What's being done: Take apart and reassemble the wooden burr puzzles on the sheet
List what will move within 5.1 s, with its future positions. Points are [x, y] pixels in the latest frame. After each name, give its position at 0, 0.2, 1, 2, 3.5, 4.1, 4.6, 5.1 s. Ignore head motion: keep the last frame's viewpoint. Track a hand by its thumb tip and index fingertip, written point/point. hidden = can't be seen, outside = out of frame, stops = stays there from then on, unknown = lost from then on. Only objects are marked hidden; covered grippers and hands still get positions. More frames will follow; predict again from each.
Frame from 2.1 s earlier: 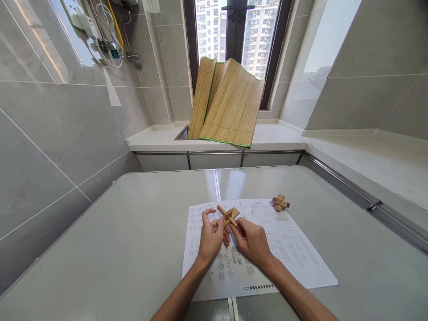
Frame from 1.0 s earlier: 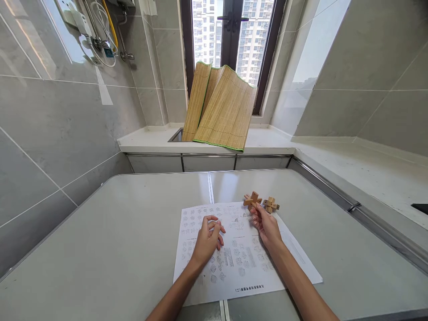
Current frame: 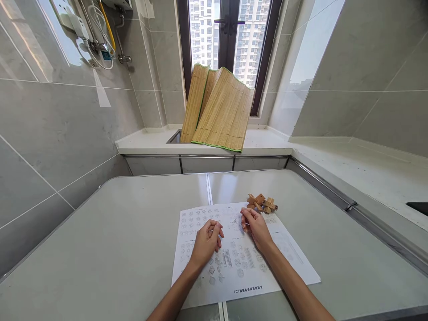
light wooden notched puzzle piece: [270, 206] [270, 206] [269, 206] [223, 230] [205, 221] [190, 219] [190, 219] [187, 223]
light wooden notched puzzle piece: hidden hidden hidden hidden [232, 217] [226, 221] [209, 232] [188, 219]
light wooden notched puzzle piece: hidden hidden hidden hidden [225, 220] [221, 223] [202, 232] [174, 221]
left hand: [221, 223]/[222, 231] [219, 222]/[220, 230] [216, 221]/[218, 229] [231, 244]/[228, 219] [212, 226]/[204, 212] [218, 226]/[222, 224] [201, 235]/[203, 233] [174, 227]/[172, 228]
right hand: [242, 208]/[243, 215] [255, 203]/[252, 213] [273, 204]/[275, 209] [230, 235]/[222, 240] [234, 224]/[231, 221] [230, 229]/[226, 226] [214, 244]/[208, 239] [192, 226]/[194, 226]

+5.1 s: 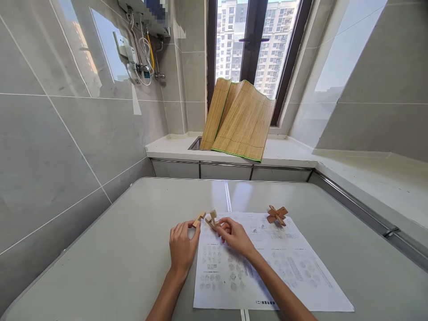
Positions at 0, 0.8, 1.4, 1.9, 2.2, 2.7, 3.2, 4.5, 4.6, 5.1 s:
dark wooden burr puzzle: [277, 216] [277, 216] [277, 216] [277, 212] [259, 214] [246, 235] [244, 238] [249, 240] [250, 240] [246, 235]
light wooden notched puzzle piece: [199, 219] [211, 227] [212, 223] stops
left hand: [199, 225]/[196, 226] [210, 236]/[205, 225] [216, 228]/[210, 220] [240, 233]/[240, 236] [244, 233]/[239, 224] [258, 257]/[248, 222] [256, 255]/[246, 226] [265, 263]/[252, 226] [264, 262]/[252, 227] [257, 253]/[246, 220]
right hand: [215, 226]/[216, 227] [223, 233]/[220, 227] [253, 223]/[252, 225] [282, 213]/[280, 218] [267, 218]/[266, 228] [255, 231]/[257, 244] [254, 232]/[250, 235] [257, 237]/[253, 240] [257, 237]/[254, 241] [260, 230]/[251, 229]

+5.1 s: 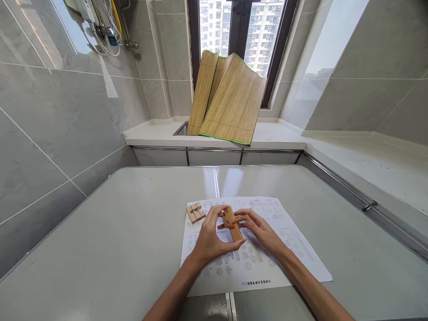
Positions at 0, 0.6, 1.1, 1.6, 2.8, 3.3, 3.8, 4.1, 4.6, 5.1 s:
left hand: [242, 242]/[230, 208] [238, 237]/[233, 210] [248, 244]/[226, 204] [245, 244]/[233, 208] [249, 249]/[236, 210] [243, 248]/[234, 213] [235, 243]/[230, 213] [234, 237]/[226, 210] [237, 244]/[232, 214] [239, 244]/[233, 216]
right hand: [246, 217]/[237, 217] [241, 221]/[237, 222] [243, 221]/[238, 216] [242, 226]/[237, 219] [243, 232]/[240, 227] [240, 234]/[240, 229] [247, 215]/[241, 217] [240, 226]/[237, 221] [242, 229]/[238, 230] [241, 225]/[238, 224]

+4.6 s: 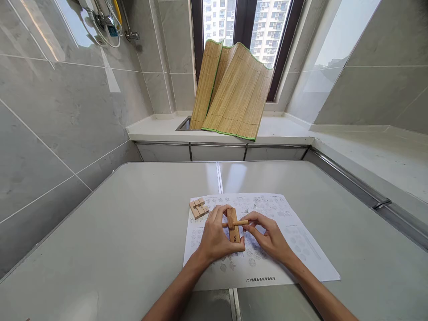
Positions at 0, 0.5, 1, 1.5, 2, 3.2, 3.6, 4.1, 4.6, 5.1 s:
dark wooden burr puzzle: [233, 225] [235, 224] [233, 220] [231, 214] [232, 223] [240, 227] [243, 228] [240, 218] [241, 217] [245, 227]
left hand: [240, 240]/[235, 210] [243, 240]/[236, 212] [243, 235]/[237, 214] [241, 229]/[231, 210] [250, 244]/[234, 210] [258, 255]/[245, 217] [249, 237]/[244, 208] [234, 227]/[241, 225] [243, 234]/[244, 229] [245, 242]/[241, 212]
right hand: [245, 225]/[241, 226] [245, 221]/[241, 220] [240, 228]/[237, 228] [248, 214]/[246, 210] [244, 220]/[242, 217] [246, 217]/[244, 218] [248, 214]/[245, 215] [254, 205]/[253, 204] [249, 209]/[244, 207] [244, 214]/[236, 212]

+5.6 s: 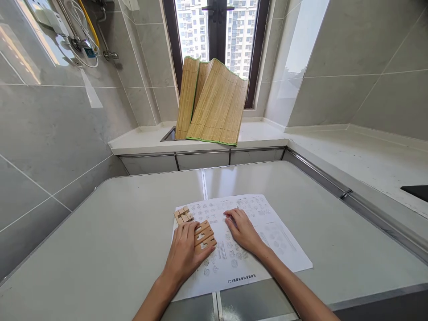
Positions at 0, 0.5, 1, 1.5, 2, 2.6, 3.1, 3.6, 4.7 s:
dark wooden burr puzzle: [204, 235] [178, 249] stops
light wooden notched puzzle piece: [179, 218] [179, 218] [179, 218] [178, 221] [179, 215] [224, 241] [223, 240] [217, 228] [224, 234]
light wooden notched puzzle piece: [189, 214] [189, 214] [189, 214] [187, 217] [186, 213] [235, 238] [236, 239] [235, 216] [221, 228]
light wooden notched puzzle piece: [184, 216] [184, 216] [184, 216] [182, 218] [182, 215] [230, 240] [230, 245] stops
left hand: [211, 246]/[201, 225] [180, 221]/[172, 216] [176, 222]/[171, 220] [182, 223]/[174, 215] [190, 216]/[181, 205] [242, 253]/[234, 226] [226, 261]/[221, 231] [224, 243]/[215, 217] [229, 248]/[224, 222]
right hand: [228, 219]/[223, 216] [229, 220]/[224, 218] [232, 217]/[230, 219] [231, 218]/[229, 221] [231, 217]/[227, 220] [234, 214]/[231, 217] [234, 253]/[234, 230] [242, 219]/[232, 213] [229, 226]/[230, 227]

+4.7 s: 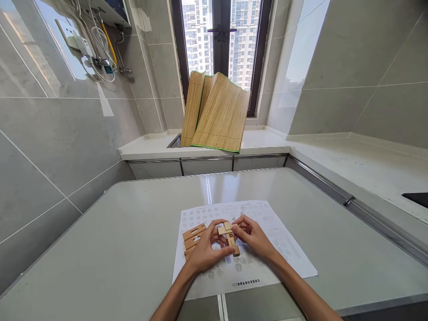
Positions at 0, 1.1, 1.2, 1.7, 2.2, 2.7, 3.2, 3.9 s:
light wooden notched puzzle piece: [229, 235] [219, 223] [218, 223] [219, 225] [220, 226] [222, 228] [223, 228] [228, 233]
light wooden notched puzzle piece: [225, 230] [215, 219] [214, 219] [217, 220] [217, 219] [220, 225] [222, 226] [224, 230]
light wooden notched puzzle piece: [235, 249] [234, 239] [232, 239] [232, 227] [231, 224] [234, 226] [246, 235] [226, 226]
left hand: [234, 248]/[229, 224] [225, 231]/[213, 214] [224, 231]/[212, 215] [226, 234]/[215, 216] [226, 234]/[216, 215] [228, 236]/[219, 217] [230, 237]/[220, 219] [234, 244]/[225, 225]
right hand: [234, 227]/[234, 229] [232, 244]/[231, 234] [232, 249]/[231, 235] [235, 229]/[233, 227] [237, 227]/[230, 224] [236, 229]/[232, 225] [243, 219]/[240, 226] [234, 228]/[232, 226]

